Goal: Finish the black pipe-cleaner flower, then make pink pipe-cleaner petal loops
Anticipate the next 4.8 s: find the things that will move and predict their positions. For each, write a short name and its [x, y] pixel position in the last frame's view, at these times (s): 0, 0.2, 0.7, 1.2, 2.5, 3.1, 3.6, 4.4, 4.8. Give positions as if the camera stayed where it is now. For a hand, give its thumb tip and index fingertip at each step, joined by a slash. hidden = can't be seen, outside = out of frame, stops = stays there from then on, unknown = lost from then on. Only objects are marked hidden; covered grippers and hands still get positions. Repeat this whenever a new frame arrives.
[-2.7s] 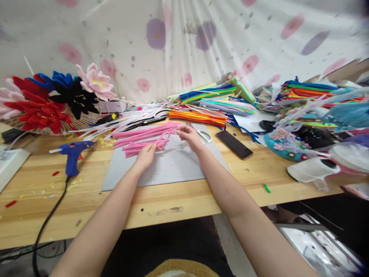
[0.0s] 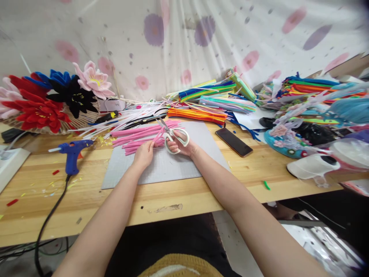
white-handled scissors: [172, 136] [176, 135] [195, 129] [197, 130] [201, 133] [201, 133] [201, 133] [201, 133] [197, 131]
pink pipe cleaner: [159, 135] [143, 128] [147, 140] hidden hidden hidden hidden hidden hidden
pink pipe cleaner: hidden hidden hidden [150, 128] [164, 118] [165, 125] [164, 129] [165, 133] [159, 139]
left hand: [154, 142]/[158, 146] [138, 137]/[144, 139] [145, 142]/[145, 136] [140, 131]/[142, 132] [161, 136]/[164, 139] [163, 139]/[165, 140] [164, 144]/[167, 145] [165, 142]/[164, 148] [157, 143]/[159, 143]
right hand: [172, 130]/[169, 139] [176, 126]/[172, 140] [196, 131]/[199, 129] [199, 131]/[204, 127] [170, 138]/[173, 141] [162, 150]/[162, 149] [161, 148]/[165, 149] [160, 149]/[163, 148] [199, 135]/[202, 131]

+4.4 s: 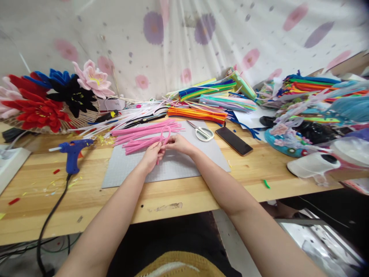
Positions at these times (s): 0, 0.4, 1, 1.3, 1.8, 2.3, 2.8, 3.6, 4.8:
white-handled scissors: [201, 132] [197, 130] [195, 120] [172, 135] [169, 139] [173, 135] [174, 135] [174, 134] [195, 129]
pink pipe cleaner: [165, 132] [159, 138] [152, 130] [145, 132] [151, 135] [163, 134] [164, 132] [164, 135] hidden
left hand: [164, 141]/[164, 147] [157, 142]/[159, 143] [149, 142]/[149, 143] [144, 140]/[144, 142] [149, 140]/[149, 142] [159, 142]/[159, 145] [160, 144]/[160, 146] [158, 145]/[161, 146] [143, 132]/[143, 131]
right hand: [160, 148]/[163, 148] [199, 134]/[202, 130] [192, 123]/[195, 124] [179, 123]/[167, 140] [177, 126]/[163, 145] [182, 123]/[166, 136] [181, 123]/[166, 136] [183, 122]/[171, 136] [194, 131]/[200, 128]

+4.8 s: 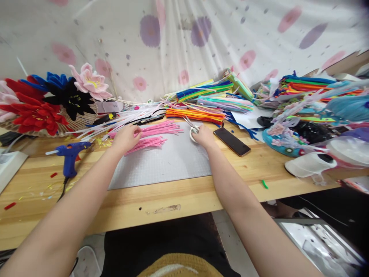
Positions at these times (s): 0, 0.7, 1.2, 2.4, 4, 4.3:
pink pipe cleaner: hidden [149, 126] [161, 124] [149, 110] [124, 129] [129, 129]
left hand: [141, 134]/[141, 133] [141, 129]/[141, 129] [150, 129]/[153, 128] unknown
right hand: [192, 133]/[198, 130] [195, 133]/[197, 128] [175, 130]/[173, 123] [154, 122]/[156, 126] [146, 151]/[147, 153] [146, 151]/[148, 154]

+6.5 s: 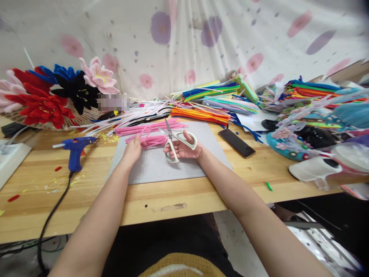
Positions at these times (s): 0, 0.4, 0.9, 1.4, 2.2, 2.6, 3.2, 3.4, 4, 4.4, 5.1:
white-handled scissors: [176, 139] [174, 138] [175, 136] [177, 135] [193, 129] [200, 129] [204, 134] stops
pink pipe cleaner: [140, 134] [160, 136] [163, 134] [165, 134] [151, 137] hidden hidden hidden hidden hidden hidden
pink pipe cleaner: hidden hidden hidden hidden hidden [153, 126] [170, 126] [166, 118] [160, 126] [164, 126] [171, 141]
left hand: [139, 133]/[145, 146] [157, 136]/[160, 147] [157, 139]/[159, 144] [160, 139]/[161, 145] [147, 137]/[146, 138] [145, 133]/[143, 131] [148, 131]/[148, 130] [148, 131]/[151, 134] [159, 138]/[163, 137] [164, 138]/[166, 138] [170, 147]/[173, 153]
right hand: [180, 128]/[169, 145] [182, 126]/[167, 143] [183, 125]/[167, 140] [185, 124]/[172, 138] [188, 128]/[190, 130] [201, 133]/[204, 130] [194, 125]/[196, 118] [185, 127]/[185, 125] [163, 145]/[165, 149] [162, 147]/[164, 151] [173, 136]/[176, 137]

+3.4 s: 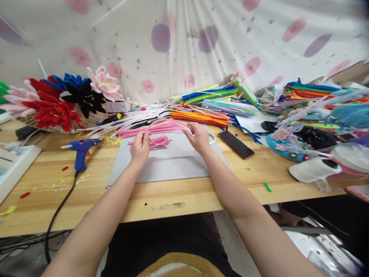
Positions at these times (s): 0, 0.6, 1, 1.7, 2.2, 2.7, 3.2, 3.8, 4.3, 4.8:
white-handled scissors: [210, 138] [210, 138] [210, 138] [210, 138] [210, 138] [199, 135] [188, 130] [175, 138] [178, 137] [178, 137]
pink pipe cleaner: [165, 121] [160, 128] [163, 128] [170, 142] [168, 140] [162, 137] [156, 134] [161, 136] [165, 136] [165, 136]
left hand: [148, 133]/[151, 136] [159, 140]/[162, 139] [164, 140]/[166, 140] [169, 149]/[172, 154] [169, 149]/[168, 154] unknown
right hand: [183, 129]/[184, 127] [163, 146]/[165, 150] [162, 148]/[164, 152] [172, 138]/[176, 139] [171, 138]/[175, 140] [203, 136]/[204, 133] [192, 124]/[185, 130] [183, 127]/[169, 143] [184, 126]/[171, 140] [185, 126]/[171, 140]

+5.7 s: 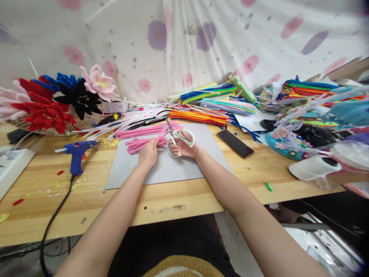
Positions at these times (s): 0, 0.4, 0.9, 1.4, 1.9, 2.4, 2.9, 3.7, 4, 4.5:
white-handled scissors: [176, 137] [193, 132] [196, 130] [199, 132] [202, 137] stops
pink pipe cleaner: [161, 137] [152, 139] hidden hidden hidden hidden hidden hidden hidden hidden
pink pipe cleaner: hidden hidden [155, 126] [155, 117] [169, 123] [169, 128] [162, 130] [168, 140] [165, 136] [142, 131]
left hand: [155, 141]/[158, 144] [146, 140]/[146, 137] [149, 133]/[149, 132] [143, 123]/[146, 122] [159, 131]/[161, 131] [162, 138]/[167, 140] [165, 141]/[168, 140] [172, 157]/[173, 151] [171, 155]/[170, 147] [162, 144]/[157, 139]
right hand: [178, 130]/[172, 141] [187, 133]/[190, 132] [196, 135]/[200, 131] [203, 135]/[202, 131] [179, 132]/[180, 125] [183, 126]/[182, 129] [167, 139]/[165, 141] [171, 135]/[171, 137] [171, 135]/[171, 135] [158, 148]/[161, 154]

